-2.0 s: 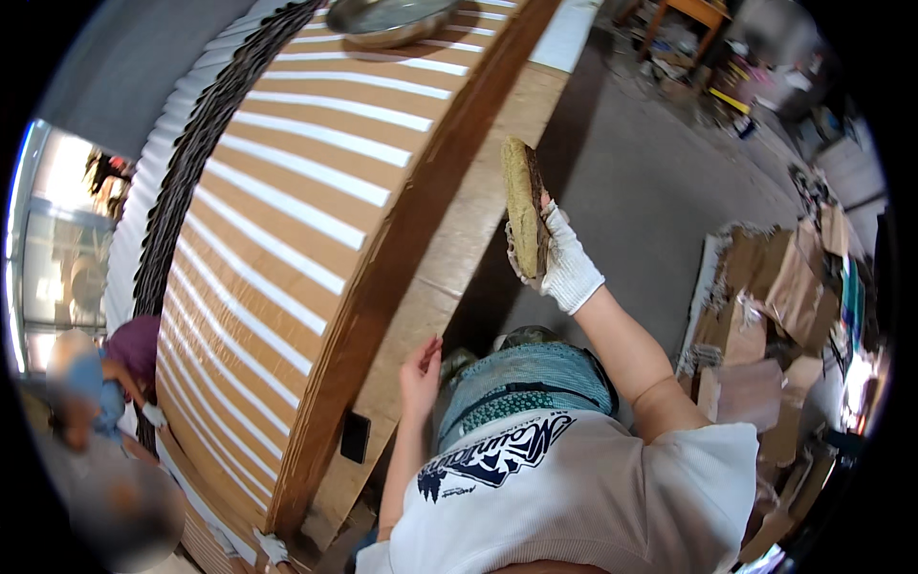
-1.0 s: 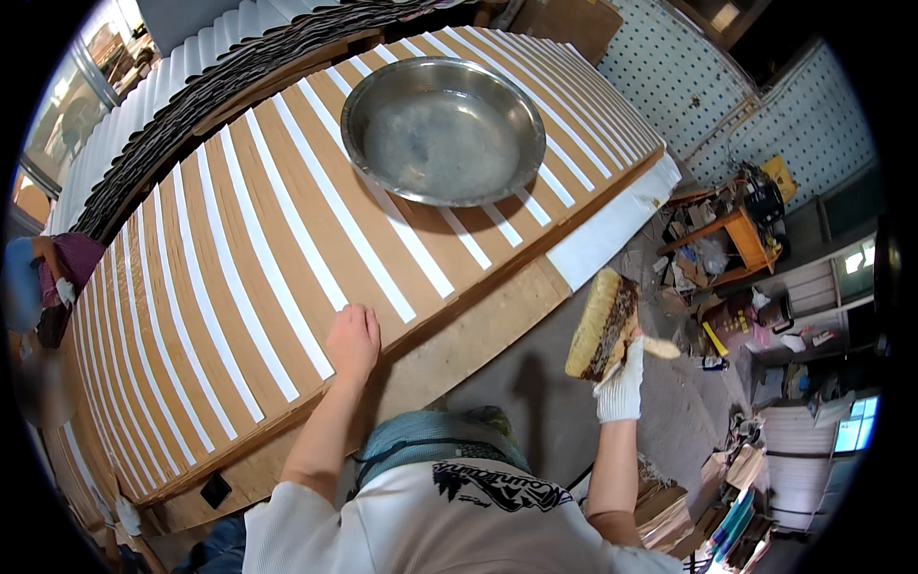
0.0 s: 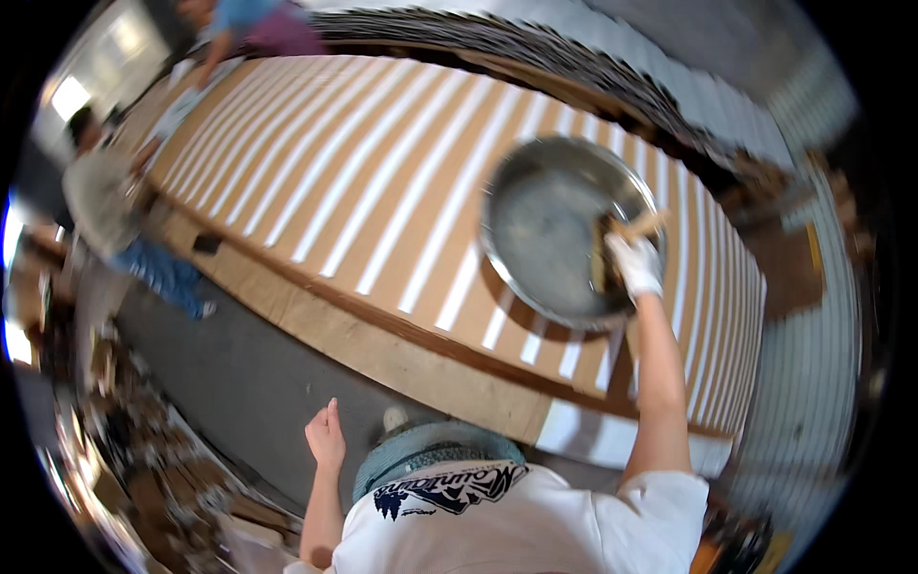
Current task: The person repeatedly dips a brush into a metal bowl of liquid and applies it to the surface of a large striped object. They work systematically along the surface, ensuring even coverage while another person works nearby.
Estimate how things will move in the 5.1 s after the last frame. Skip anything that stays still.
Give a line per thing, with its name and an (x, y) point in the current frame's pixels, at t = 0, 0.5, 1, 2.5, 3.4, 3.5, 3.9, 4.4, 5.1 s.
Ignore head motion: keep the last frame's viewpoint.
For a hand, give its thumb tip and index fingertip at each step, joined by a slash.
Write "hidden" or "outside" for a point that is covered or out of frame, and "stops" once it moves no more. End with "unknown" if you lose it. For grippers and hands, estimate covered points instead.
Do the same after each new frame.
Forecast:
wide wooden-handled brush: (610, 251) (649, 248) (500, 168) (373, 62) (268, 169) (263, 176) (293, 150) (297, 209) (386, 79)
left hand: (333, 401)/(331, 426) (271, 466)/(289, 482) (242, 442)/(258, 452) (238, 261)/(245, 249) (225, 237)/(234, 218) (224, 234)/(229, 215) (228, 231)/(232, 219) (251, 235)/(234, 234) (255, 249)/(227, 231)
right hand: (616, 237)/(626, 242) (668, 240)/(657, 251) (523, 157)/(515, 165) (373, 70)/(382, 60) (275, 176)/(270, 167) (273, 182)/(270, 169) (302, 159)/(301, 148) (303, 216)/(311, 205) (386, 88)/(402, 86)

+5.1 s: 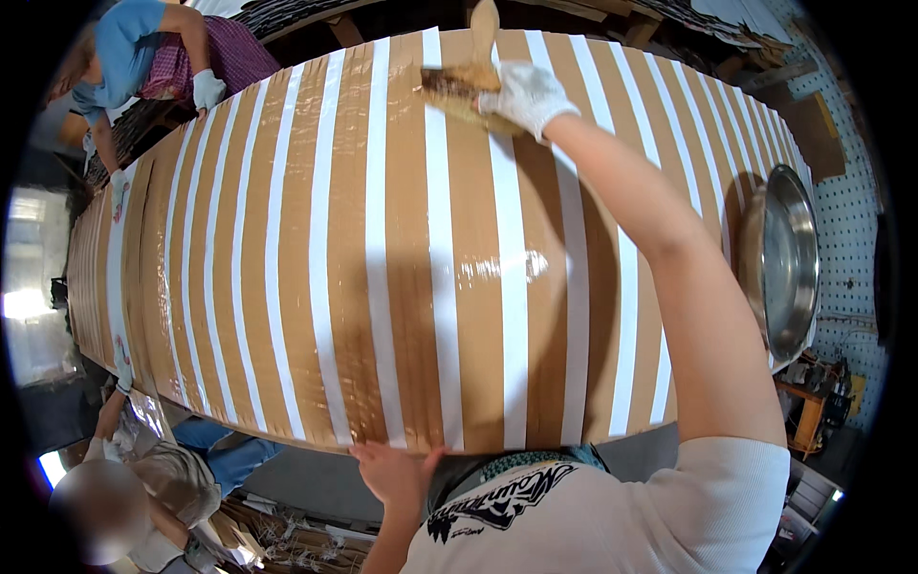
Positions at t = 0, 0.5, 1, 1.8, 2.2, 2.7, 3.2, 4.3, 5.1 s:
wide wooden-handled brush: (466, 83) (478, 149) (560, 380) (559, 413) (544, 162) (525, 61) (575, 389) (457, 443) (526, 124)
left hand: (446, 449)/(367, 445) (439, 447)/(368, 441) (440, 436)/(391, 445) (438, 433)/(384, 439) (438, 442)/(376, 446) (436, 458)/(365, 450) (436, 435)/(375, 434) (375, 427)/(356, 425) (412, 449)/(358, 436)
right hand: (482, 103)/(501, 89) (501, 151)/(506, 134) (572, 385)/(573, 376) (582, 411)/(598, 391) (563, 184)/(595, 160) (540, 53)/(550, 42) (615, 373)/(609, 366) (494, 434)/(473, 423) (545, 139)/(560, 110)

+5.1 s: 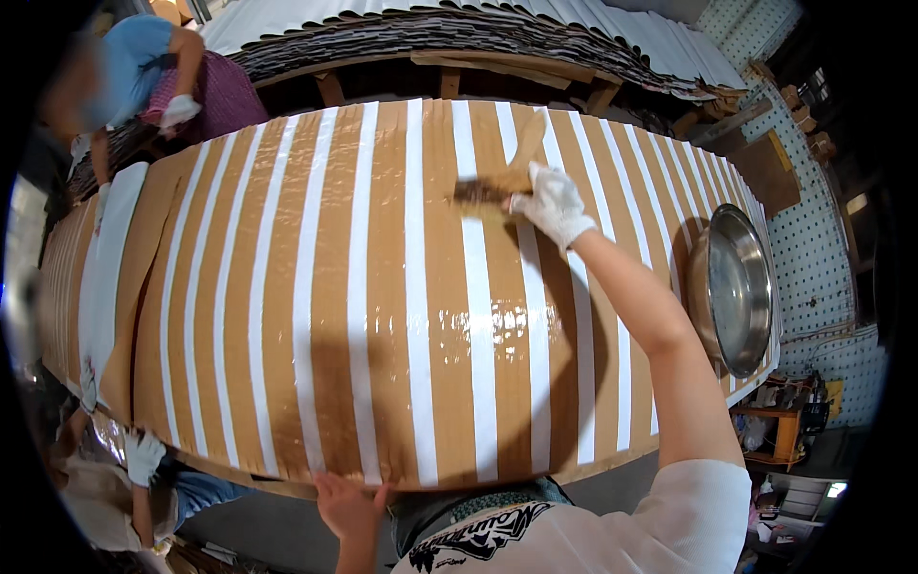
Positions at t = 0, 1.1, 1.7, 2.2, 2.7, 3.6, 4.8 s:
wide wooden-handled brush: (495, 187) (446, 74) (367, 118) (359, 101) (305, 115) (530, 121) (367, 79)
left hand: (386, 489)/(331, 476) (385, 497)/(335, 479) (401, 494)/(343, 480) (403, 494)/(346, 479) (387, 506)/(372, 495) (374, 485)/(335, 471) (394, 489)/(341, 475)
right hand: (512, 200)/(525, 174) (455, 91)/(465, 76) (386, 111)/(392, 86) (369, 105)/(374, 82) (316, 115)/(322, 97) (528, 119)/(538, 120) (367, 88)/(378, 84)

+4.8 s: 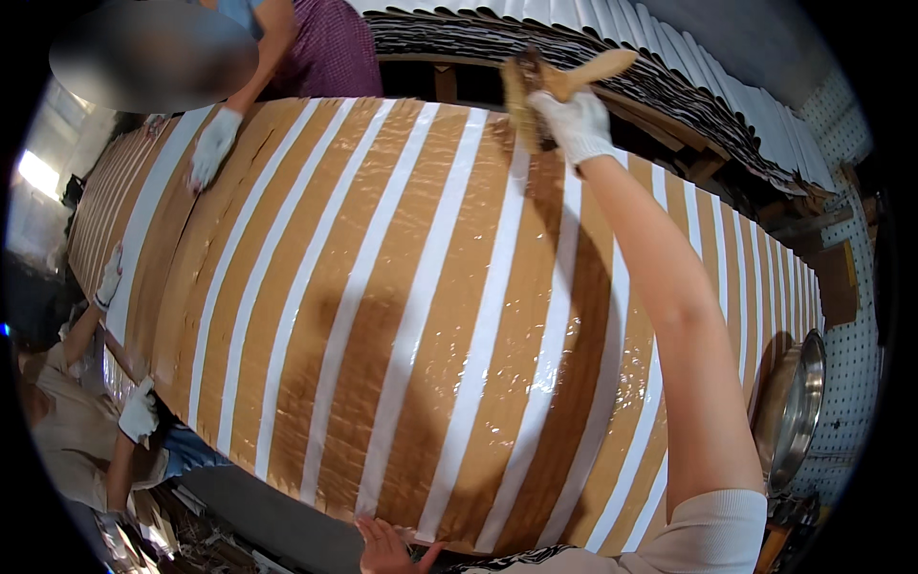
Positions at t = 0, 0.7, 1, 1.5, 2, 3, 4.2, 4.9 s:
wide wooden-handled brush: (536, 92) (699, 239) (665, 210) (531, 232) (628, 269) (555, 502) (595, 505) (468, 451)
left hand: (437, 543)/(385, 518) (432, 535)/(374, 510) (433, 535)/(375, 510) (430, 536)/(372, 510) (422, 524)/(371, 499) (415, 522)/(363, 498) (418, 533)/(379, 511) (342, 517)/(322, 493)
right hand: (537, 102)/(546, 101) (705, 238)/(715, 245) (663, 216)/(676, 222) (544, 241)/(553, 239) (617, 303)/(622, 294) (570, 508)/(550, 496) (610, 519)/(618, 498) (497, 459)/(514, 448)

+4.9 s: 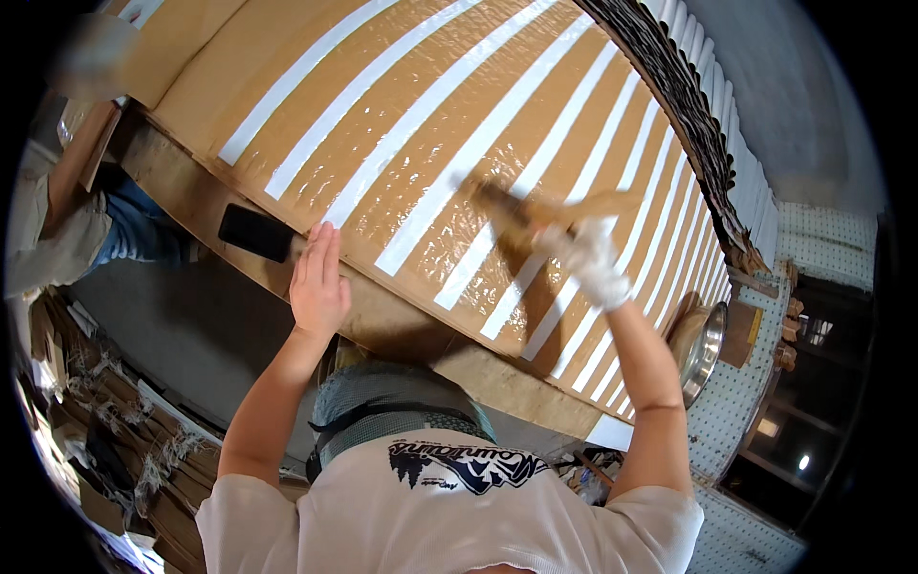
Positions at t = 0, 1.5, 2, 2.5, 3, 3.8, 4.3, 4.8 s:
wide wooden-handled brush: (516, 212) (570, 286) (559, 373) (525, 502) (542, 517) (694, 396) (708, 393) (705, 404)
large metal bowl: (699, 354) (699, 354) (699, 354) (699, 354) (699, 354) (686, 361) (695, 372) (699, 391)
left hand: (332, 274)/(334, 230) (321, 270)/(326, 229) (370, 304)/(366, 272) (516, 444)/(516, 436) (637, 400)/(634, 388) (678, 301)/(661, 290) (699, 338)/(678, 322) (695, 362)/(684, 370)
right hand: (547, 222)/(555, 221) (589, 308)/(582, 282) (558, 391)/(565, 377) (526, 510)/(528, 501) (545, 530)/(542, 516) (699, 407)/(696, 392) (713, 399)/(713, 385) (713, 411)/(710, 400)

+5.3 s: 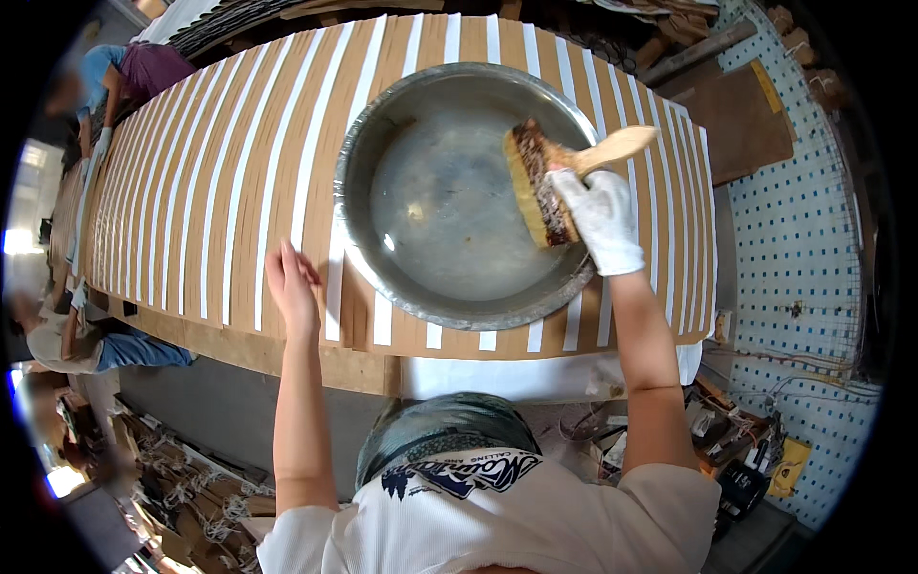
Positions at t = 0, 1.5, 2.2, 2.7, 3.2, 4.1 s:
wide wooden-handled brush: (548, 179) (238, 170) (164, 239) (206, 120) (195, 127) (161, 309)
left hand: (284, 242)/(297, 256) (209, 440)/(216, 444) (179, 328)/(176, 306) (185, 333)/(186, 320) (180, 332)/(182, 317) (157, 318)/(152, 300)
right hand: (558, 173)/(573, 187) (234, 162)/(247, 153) (168, 243)/(167, 221) (207, 123)/(217, 107) (196, 133)/(202, 122) (162, 293)/(160, 288)

